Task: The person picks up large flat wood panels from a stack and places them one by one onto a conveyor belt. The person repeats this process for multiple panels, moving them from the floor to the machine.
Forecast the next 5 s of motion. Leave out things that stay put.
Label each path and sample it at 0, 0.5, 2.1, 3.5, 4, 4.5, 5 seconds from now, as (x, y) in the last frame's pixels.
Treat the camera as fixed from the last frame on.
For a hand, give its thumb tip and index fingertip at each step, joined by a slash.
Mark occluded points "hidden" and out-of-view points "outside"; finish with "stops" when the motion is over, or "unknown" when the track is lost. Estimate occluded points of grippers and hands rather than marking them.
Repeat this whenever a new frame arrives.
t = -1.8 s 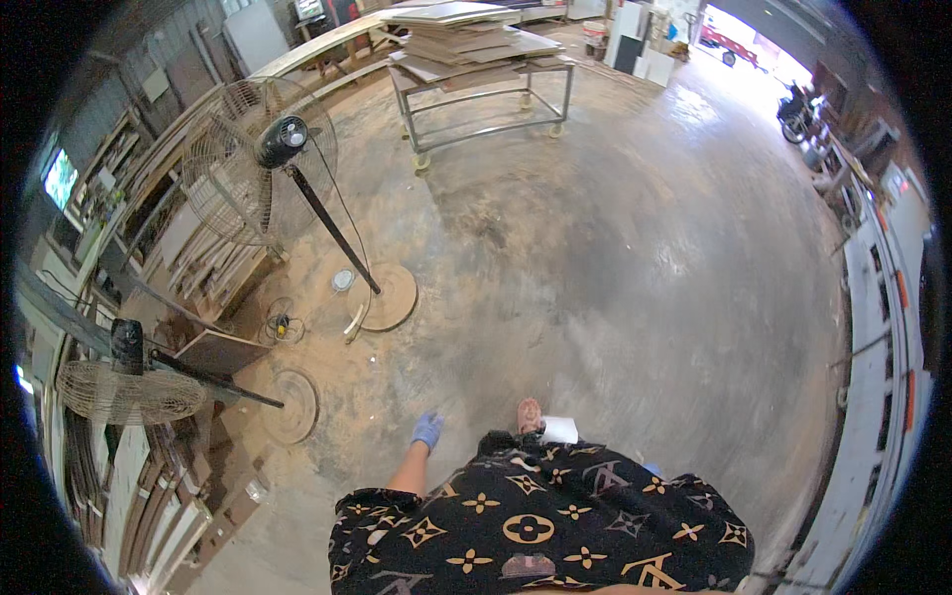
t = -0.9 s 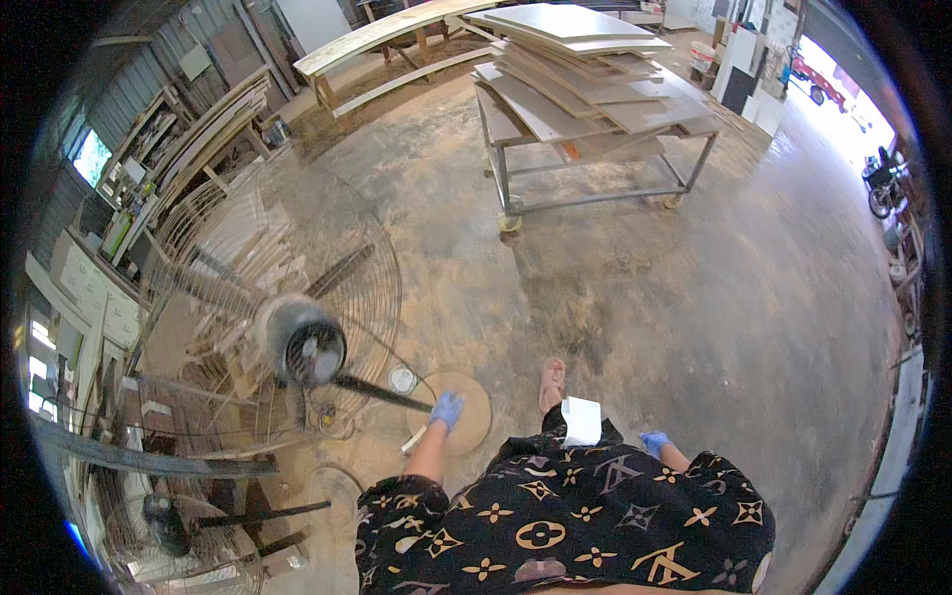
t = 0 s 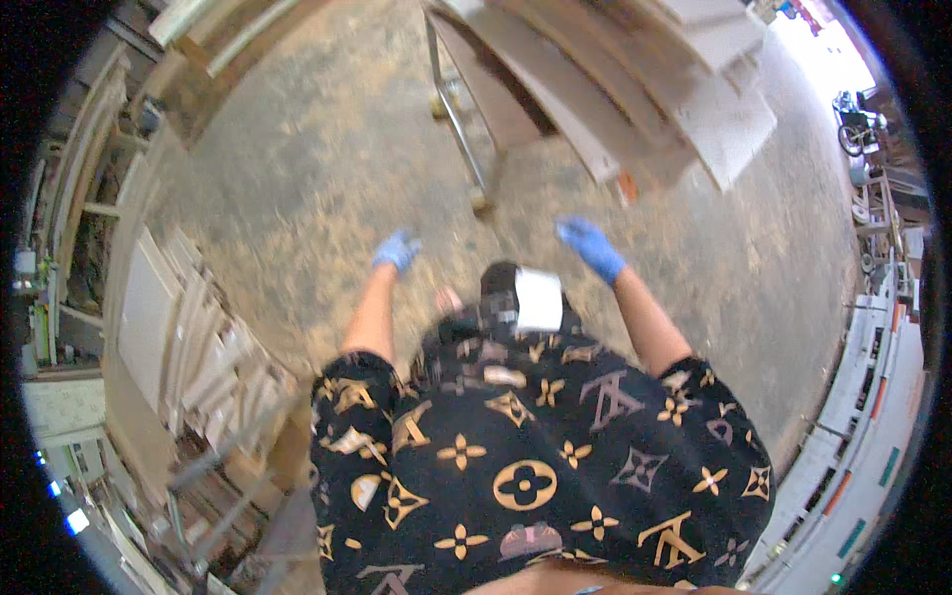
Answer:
wheeled metal cart with stacked panels: (580, 89) (580, 89) (576, 85) (638, 51) (657, 51) (688, 53) (725, 68)
squarish beige wood panel: outside outside outside outside outside outside (789, 19)
left hand: (420, 246)/(408, 232) (396, 84)/(389, 80) outside/(451, 6) outside outside outside outside
right hand: (557, 231)/(560, 222) (509, 143)/(536, 148) (561, 75)/(568, 95) (635, 33)/(632, 44) (664, 15)/(659, 24) (698, 22)/(692, 29) (732, 34)/(727, 40)

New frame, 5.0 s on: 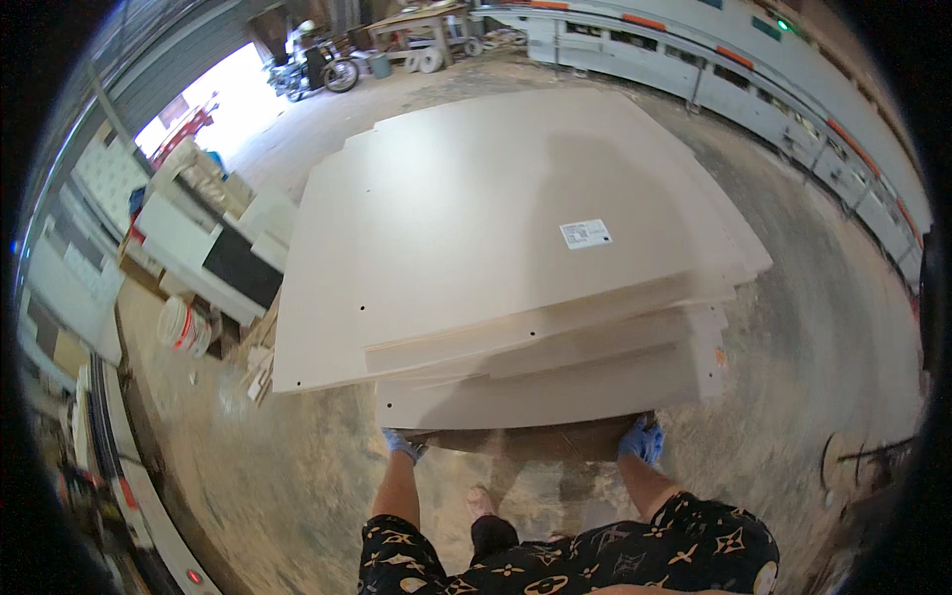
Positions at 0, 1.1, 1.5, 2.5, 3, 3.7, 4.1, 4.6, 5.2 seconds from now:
wheeled metal cart with stacked panels: (535, 350) (522, 168) (537, 134) (565, 97) (558, 84) (537, 70) (516, 63) (496, 56) (470, 50)
squarish beige wood panel: (521, 216) (519, 101) (536, 81) (559, 56) (550, 48) (536, 30) (528, 25) (522, 27) (508, 27)
large notched beige wood panel: (446, 245) (478, 119) (503, 95) (526, 72) (523, 65) (520, 48) (520, 44) (515, 44) (506, 41)
left hand: (383, 420)/(407, 422) (401, 195)/(417, 209) (431, 157)/(442, 172) (485, 113)/(486, 120) (484, 98)/(484, 104) (462, 136)/(461, 149) (409, 118)/(406, 129) (393, 88)/(386, 96) (347, 72)/(342, 78)
right hand: (645, 416)/(656, 422) (590, 214)/(604, 225) (597, 164)/(609, 174) (614, 122)/(622, 127) (604, 110)/(609, 121) (561, 87)/(564, 100) (532, 78)/(535, 90) (498, 72)/(500, 84) (460, 64)/(461, 75)

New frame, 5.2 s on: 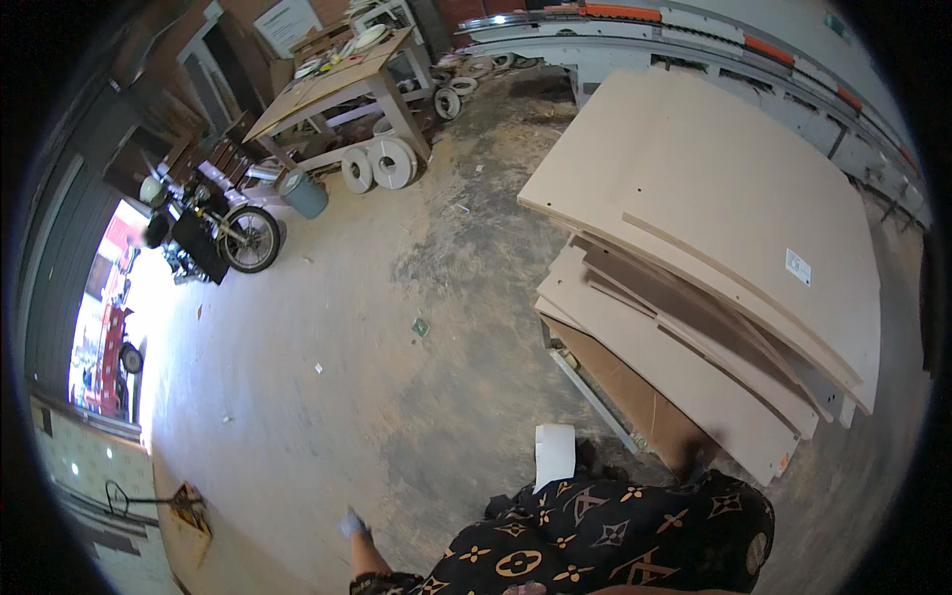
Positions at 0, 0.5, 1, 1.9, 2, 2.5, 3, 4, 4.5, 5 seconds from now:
wheeled metal cart with stacked panels: (684, 335) (638, 323) (589, 294) (546, 231) (527, 213) (541, 84) stops
squarish beige wood panel: (751, 216) (726, 210) (711, 215) (659, 171) (634, 147) (633, 134) (634, 142) (486, 65) (483, 39) (516, 34)
large notched beige wood panel: (692, 208) (672, 201) (648, 199) (625, 169) (610, 154) (615, 132) stops
left hand: (348, 504)/(347, 511) (353, 311)/(343, 320) (390, 115)/(402, 117) (438, 62)/(449, 64) (439, 60)/(450, 62) (432, 41)/(444, 28) (458, 45)/(476, 34) (440, 15)/(455, 17) (430, 12)/(442, 13) (471, 21)/(478, 24)
right hand: (698, 433)/(693, 451) (622, 387)/(624, 414) (548, 366)/(545, 394) (484, 251)/(486, 253) (465, 215)/(469, 217) (498, 101)/(510, 110) (501, 136)/(510, 158) (379, 63)/(397, 74) (429, 24)/(442, 30) (487, 31)/(495, 36)

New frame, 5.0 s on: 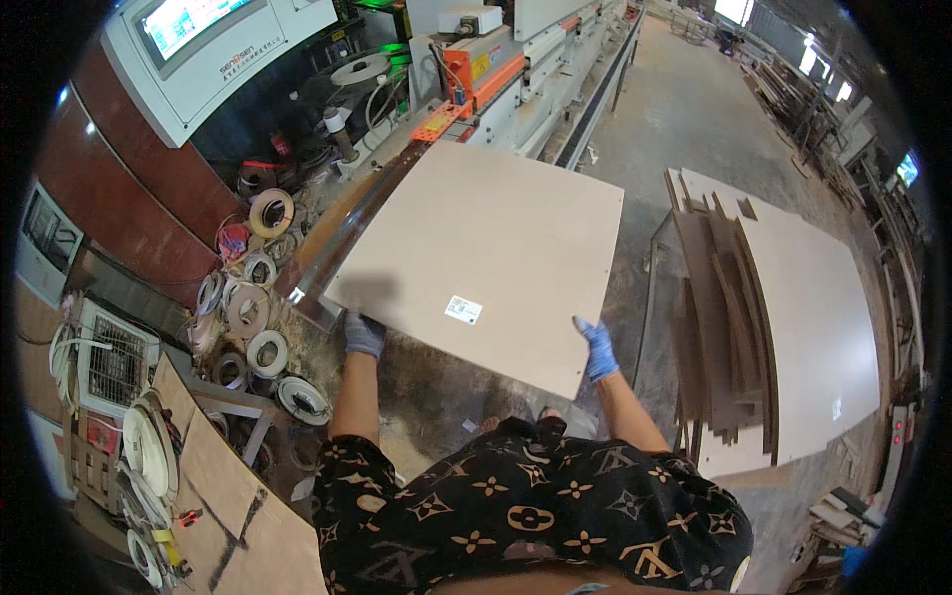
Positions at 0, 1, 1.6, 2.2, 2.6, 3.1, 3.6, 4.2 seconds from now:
squarish beige wood panel: (488, 253) (514, 161) (592, 74) stops
large notched beige wood panel: (803, 320) (803, 320) (797, 314) (739, 329) (700, 341) (595, 333) (508, 320) (490, 296)
left hand: (357, 294)/(370, 286) (448, 180)/(474, 176) (716, 330)/(717, 334) (685, 313)/(681, 323) (554, 302)/(551, 304) (348, 307)/(363, 320) (292, 320)/(300, 320) (375, 369)/(362, 363)
right hand: (579, 317)/(571, 307) (584, 197)/(587, 203) (801, 433)/(786, 425) (767, 446)/(758, 443) (837, 426)/(824, 437) (787, 433)/(771, 447) (704, 390)/(693, 403) (666, 394)/(653, 404)

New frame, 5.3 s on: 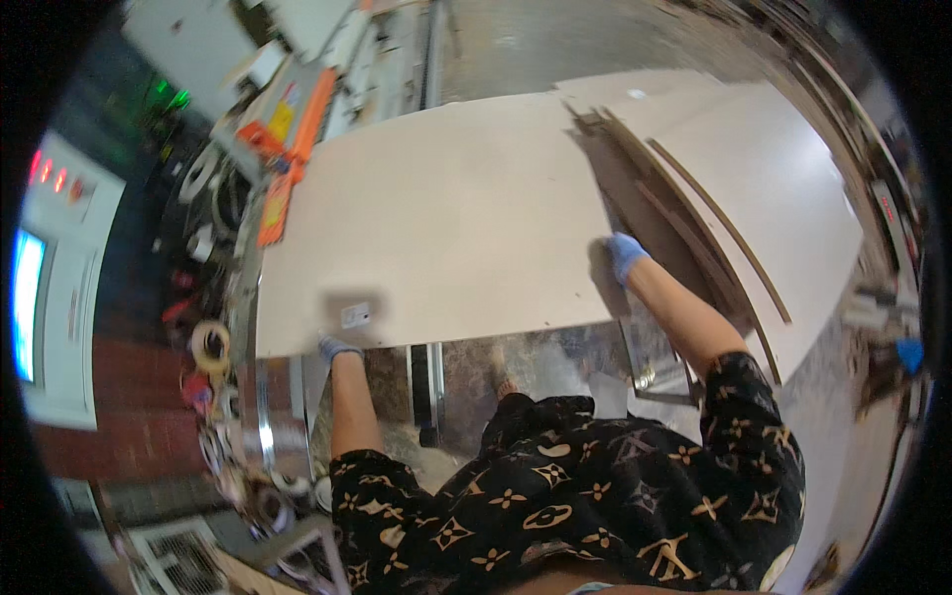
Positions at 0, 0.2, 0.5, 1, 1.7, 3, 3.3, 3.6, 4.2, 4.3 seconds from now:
large notched beige wood panel: (439, 223) (449, 195) (439, 158) outside stops
long notched beige wood panel: (744, 186) (744, 186) (744, 186) (744, 186) (734, 186) (436, 361) (425, 318) (425, 284) (428, 193) (429, 182)
left hand: (325, 317)/(335, 319) (329, 280)/(334, 286) (337, 246)/(321, 252) (669, 194)/(641, 160) (680, 252)/(669, 249) (288, 475)/(297, 456) (334, 401)/(344, 392) (320, 356)/(325, 350) (311, 260)/(323, 255) (309, 247)/(322, 241)
right hand: (601, 237)/(596, 243) (591, 205)/(587, 205) (688, 290)/(694, 270) (748, 302)/(746, 273) (765, 314)/(778, 290) (567, 417)/(560, 392) (529, 388)/(524, 378) (504, 350)/(496, 346) (486, 229)/(481, 235) (483, 214)/(477, 221)

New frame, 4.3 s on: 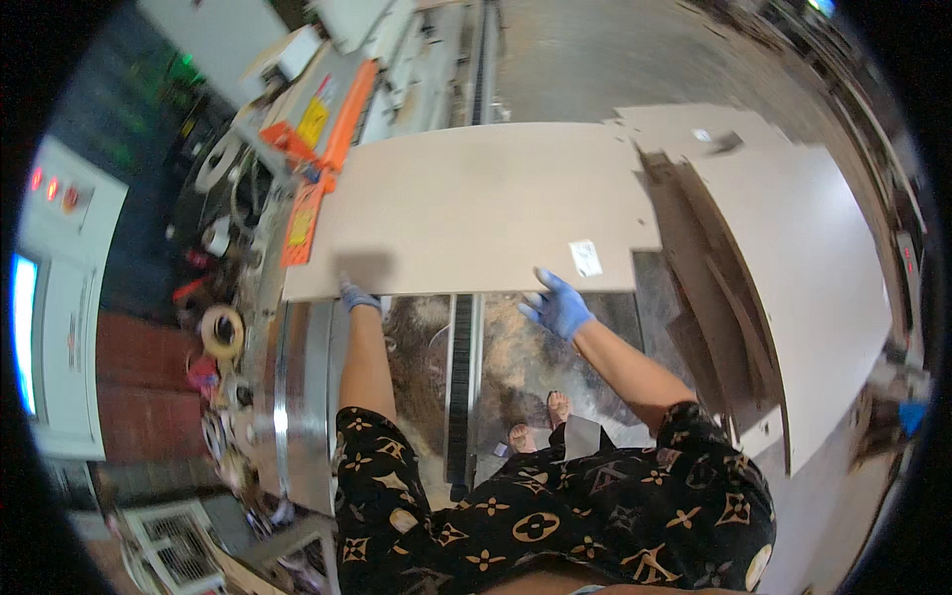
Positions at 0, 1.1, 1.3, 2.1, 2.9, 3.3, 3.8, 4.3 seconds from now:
long notched beige wood panel: (476, 208) outside stops
wide beige wood panel: (811, 275) (793, 288) (765, 331) (533, 435) (449, 391) (448, 322) (495, 221) (527, 177)
small narrow beige wood panel: hidden hidden hidden (815, 319) (815, 319) (815, 319) (815, 319) (834, 289)
left hand: (337, 269)/(352, 261) (783, 412)/(776, 406) (678, 432)/(670, 421) (337, 538)/(345, 526) (366, 478)/(372, 464) (351, 413)/(364, 401) (357, 296)/(369, 294) (549, 304)/(531, 282)
right hand: (541, 268)/(531, 270) (803, 483)/(802, 473) (848, 440)/(851, 435) (769, 412)/(760, 407) (632, 408)/(628, 417) (628, 333)/(625, 343) (652, 278)/(646, 275) (785, 322)/(768, 320)

